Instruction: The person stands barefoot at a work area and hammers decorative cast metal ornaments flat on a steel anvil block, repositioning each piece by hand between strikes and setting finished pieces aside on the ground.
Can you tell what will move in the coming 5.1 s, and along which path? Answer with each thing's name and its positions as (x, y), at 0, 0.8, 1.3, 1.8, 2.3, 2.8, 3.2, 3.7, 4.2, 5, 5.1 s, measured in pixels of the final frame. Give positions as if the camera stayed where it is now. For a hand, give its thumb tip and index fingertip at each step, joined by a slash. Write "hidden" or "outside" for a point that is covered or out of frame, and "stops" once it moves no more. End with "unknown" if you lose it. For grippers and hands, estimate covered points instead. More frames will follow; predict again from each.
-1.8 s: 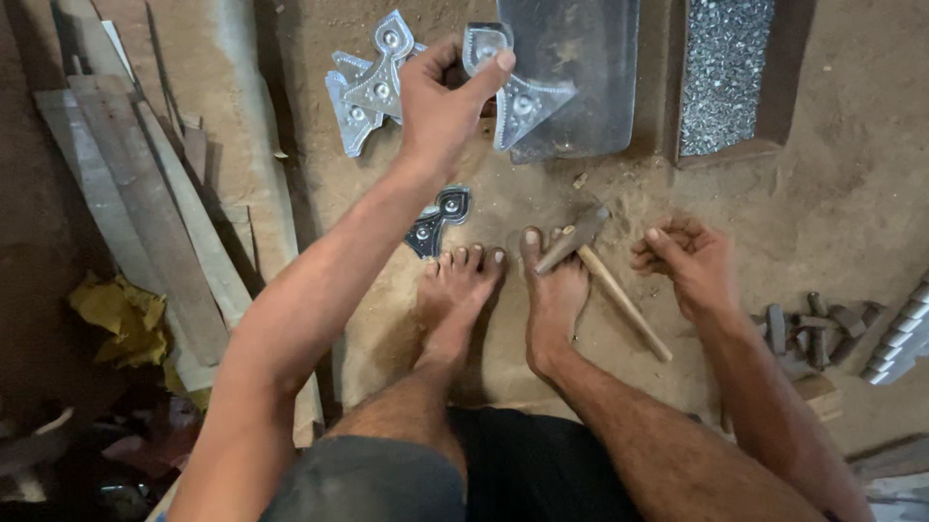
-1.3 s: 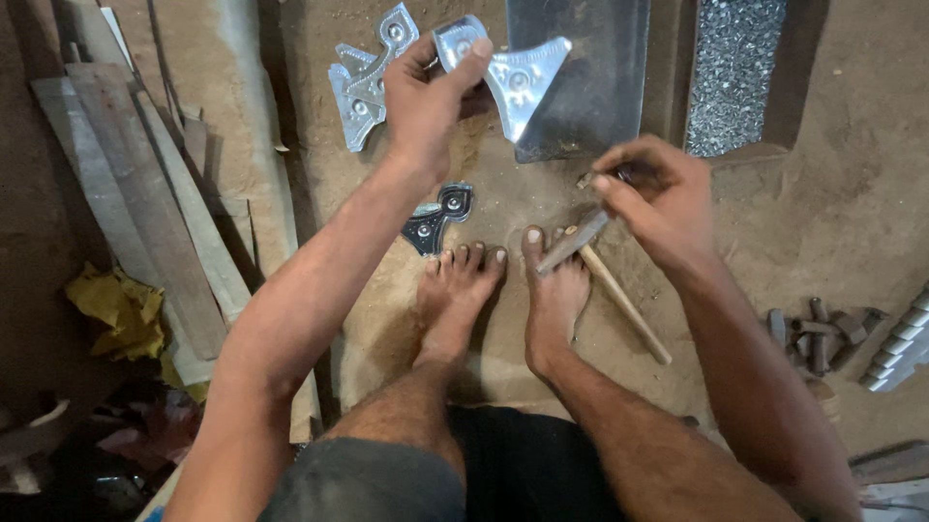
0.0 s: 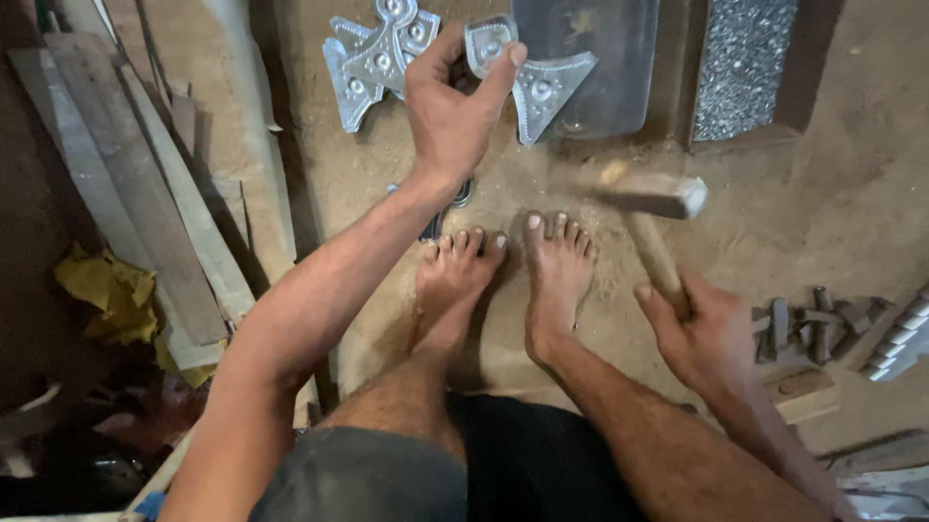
wooden-handled hammer: (649, 232) (676, 180) (720, 154) (603, 247) (603, 247) (603, 247) (603, 247) (597, 245) (656, 172) (669, 203) (662, 202)
embossed silver metal ornament: (531, 81) (534, 73) (538, 61) (448, 192) (442, 200) stops
embossed silver metal ornament: (386, 46) (386, 46) (386, 46) (386, 46) (411, 23) (492, 55) (525, 31) (514, 43) (522, 55) stops
left hand: (516, 48)/(495, 70) (524, 39)/(503, 59) (532, 19)/(513, 32) (456, 181)/(468, 153) (383, 65)/(374, 22) (441, 93)/(440, 69) (521, 10)/(499, 30) (502, 24)/(501, 38) (512, 40)/(479, 72) stops
right hand: (647, 296)/(668, 300) (680, 232)/(709, 227) (624, 195)/(646, 202) (667, 244)/(659, 236) (629, 262)/(625, 257) (620, 236)/(614, 231) (596, 166)/(601, 148) (600, 268)/(628, 251) (660, 267)/(671, 253) (657, 244)/(680, 225) (650, 255)/(666, 235)

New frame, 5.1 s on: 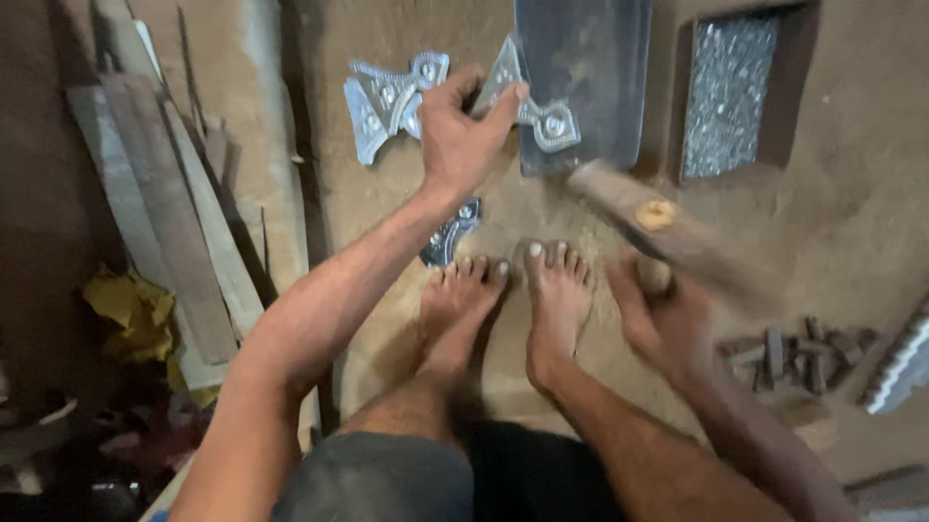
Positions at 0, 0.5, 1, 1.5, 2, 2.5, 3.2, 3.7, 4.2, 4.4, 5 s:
wooden-handled hammer: (656, 239) (624, 256) (604, 283) (604, 283) (611, 277) (606, 176) (707, 226) (615, 287) (601, 246) stops
embossed silver metal ornament: (525, 104) (531, 97) (538, 102) (500, 81) (538, 117) (530, 120) (526, 116) (487, 153) (441, 233) stops
embossed silver metal ornament: (396, 88) (396, 88) (396, 88) (396, 88) (396, 88) (396, 88) (396, 88) (396, 88) (396, 88) (397, 85) (498, 114)
left hand: (520, 85)/(486, 113) (536, 86)/(506, 64) (511, 108)/(495, 124) (479, 38)/(479, 53) (516, 80)/(506, 97) (520, 84)/(503, 112) (519, 74)/(509, 94) (515, 122)/(502, 104) (434, 125)/(414, 65) (399, 106)/(354, 38) (483, 104)/(467, 90)
right hand: (645, 288)/(661, 270) (632, 302)/(651, 311) (640, 274)/(643, 269) (571, 164)/(582, 129) (631, 334)/(644, 317) (630, 264)/(645, 268) (651, 281)/(671, 273) (626, 310)/(639, 308) (631, 279)/(633, 269) (618, 266)/(619, 252) (534, 233)/(577, 155)

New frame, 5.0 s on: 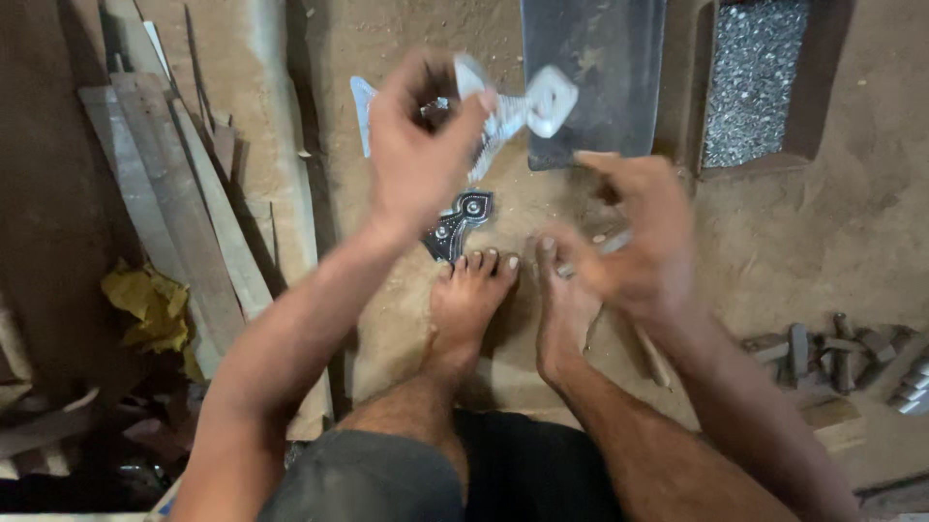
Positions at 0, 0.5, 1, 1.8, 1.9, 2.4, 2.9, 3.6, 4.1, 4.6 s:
wooden-handled hammer: (639, 319) (639, 319) (639, 319) (639, 319) (639, 319) (603, 260) (611, 269) (668, 215) (658, 201) (682, 191)
embossed silver metal ornament: (496, 110) (486, 234) (501, 236) (487, 234) (478, 202) (465, 178) (456, 130) (528, 97) (526, 107) (529, 83)
embossed silver metal ornament: (491, 110) (446, 241) (460, 244) (447, 247) (440, 212) (383, 131) stops
left hand: (487, 97)/(472, 82) (491, 243)/(502, 200) (494, 249)/(501, 199) (479, 245)/(497, 200) (453, 211)/(465, 170) (436, 159)/(406, 139) (439, 120)/(430, 114) (511, 77)/(511, 94) (517, 95)/(507, 115) (503, 82)/(508, 91)
right hand: (540, 228)/(584, 149) (473, 298)/(479, 177) (491, 298)/(494, 185) (486, 294)/(492, 208) (483, 287)/(492, 207) (582, 280)/(599, 253) (606, 301)/(627, 284) (673, 289)/(672, 280) (662, 270)/(671, 256) (673, 262)/(678, 256)

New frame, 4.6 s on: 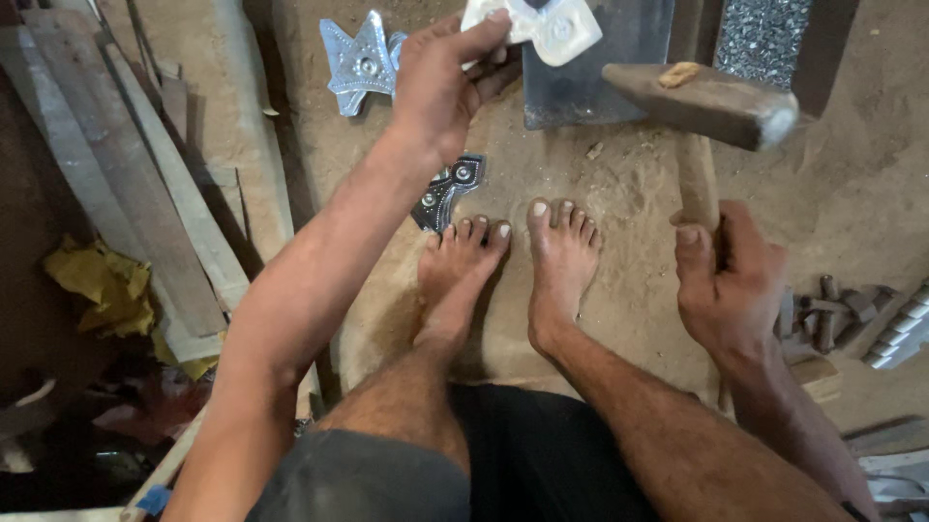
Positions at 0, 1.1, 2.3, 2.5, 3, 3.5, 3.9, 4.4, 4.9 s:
wooden-handled hammer: (697, 145) (600, 252) (671, 172) (646, 139) (702, 203) (627, 152) (607, 233) stops
embossed silver metal ornament: (530, 20) outside (534, 54) (534, 57) (536, 55) (538, 41) (552, 22) (551, 41) (506, 8)
left hand: (501, 20)/(506, 31) outside (524, 40)/(505, 64) (528, 36)/(506, 64) (527, 38)/(500, 63) (536, 32)/(504, 34) (548, 64)/(516, 49) outside/(526, 3) outside
right hand: (682, 223)/(686, 217) (549, 59)/(569, 55) (668, 267)/(676, 255) (660, 235)/(678, 231) (698, 234)/(728, 234) (631, 216)/(651, 208) (700, 230)/(696, 220) (645, 218)/(645, 206) (547, 74)/(559, 54)

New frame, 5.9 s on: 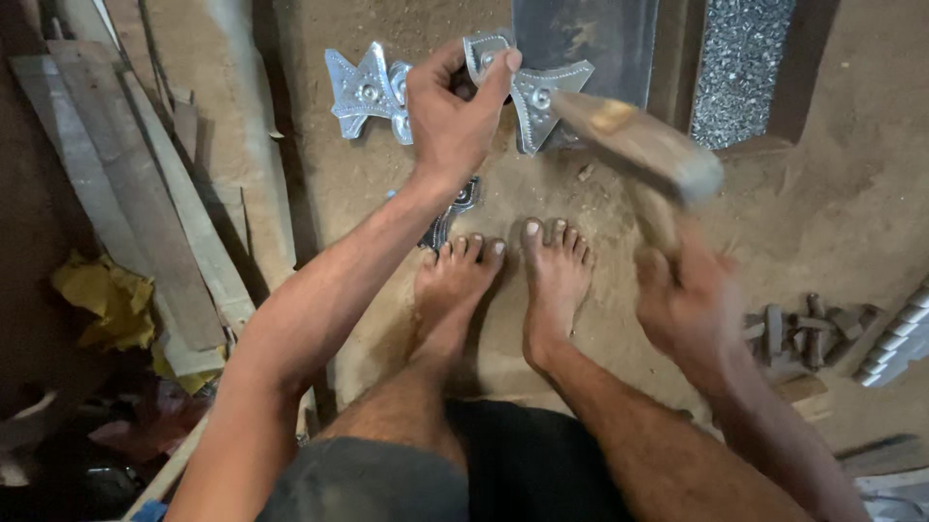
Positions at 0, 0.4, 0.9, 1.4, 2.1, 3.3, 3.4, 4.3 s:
wooden-handled hammer: (646, 174) (610, 139) (826, 387) (601, 262) (597, 259) (597, 259) (595, 258) (687, 208)
embossed silver metal ornament: (533, 90) (530, 89) (534, 85) (467, 168) (446, 217) stops
embossed silver metal ornament: (377, 94) (377, 94) (377, 94) (377, 94) (379, 99) (526, 56) (530, 71) (532, 82)
left hand: (510, 58)/(504, 73) (512, 54)/(508, 72) (517, 46)/(508, 63) (479, 165)/(490, 137) (379, 93)/(360, 45) (504, 41)/(508, 58) (508, 47)/(507, 65) (516, 60)/(490, 86)
right hand: (641, 239)/(648, 223) (638, 236)/(652, 235) (658, 259)/(675, 261) (641, 288)/(648, 283) (739, 95)/(740, 86) (622, 266)/(632, 243) (600, 300)/(625, 280) (675, 254)/(690, 229)

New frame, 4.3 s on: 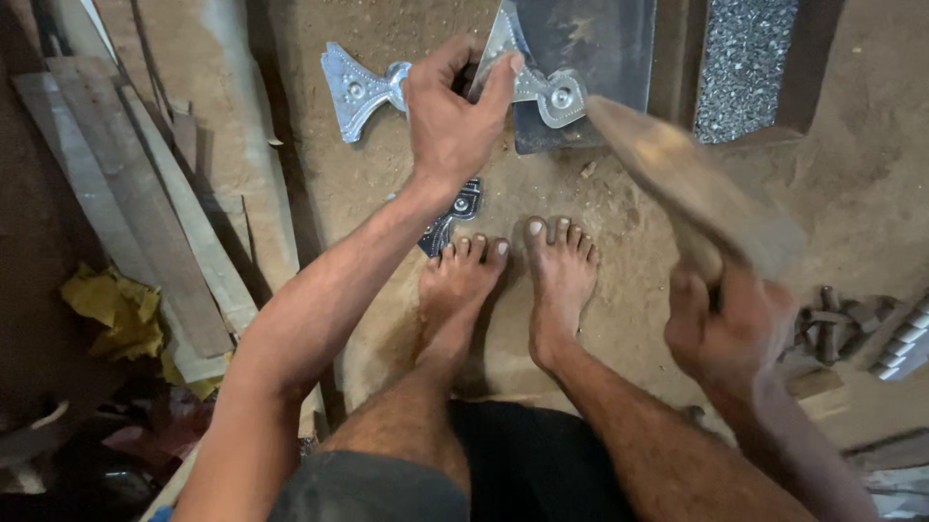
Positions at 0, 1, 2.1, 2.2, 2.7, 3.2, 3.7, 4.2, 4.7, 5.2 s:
wooden-handled hammer: (690, 203) (633, 245) (595, 253) (595, 254) (659, 202) (623, 149) (823, 382) (600, 269) stops
embossed silver metal ornament: (528, 80) (535, 71) (532, 78) (529, 72) (532, 89) (533, 88) (529, 84) (468, 176) (442, 218) (442, 218)
embossed silver metal ornament: (366, 91) (366, 91) (366, 91) (366, 91) (366, 91) (366, 91) (366, 91) (366, 91) (372, 89) (402, 73)
left hand: (513, 57)/(487, 84) (527, 52)/(480, 2) (505, 37)/(506, 37) (501, 44)/(503, 45) (509, 59)/(499, 73) (512, 62)/(504, 74) (510, 54)/(496, 71) (482, 173)/(489, 147) (410, 117)/(413, 54) (441, 97)/outside
right hand: (679, 250)/(694, 223) (642, 284)/(656, 293) (610, 222)/(629, 210) (608, 286)/(627, 261) (662, 267)/(659, 248) (634, 221)/(655, 215) (707, 278)/(725, 263) (648, 260)/(642, 257) (626, 239)/(627, 230) (573, 125)/(585, 92)

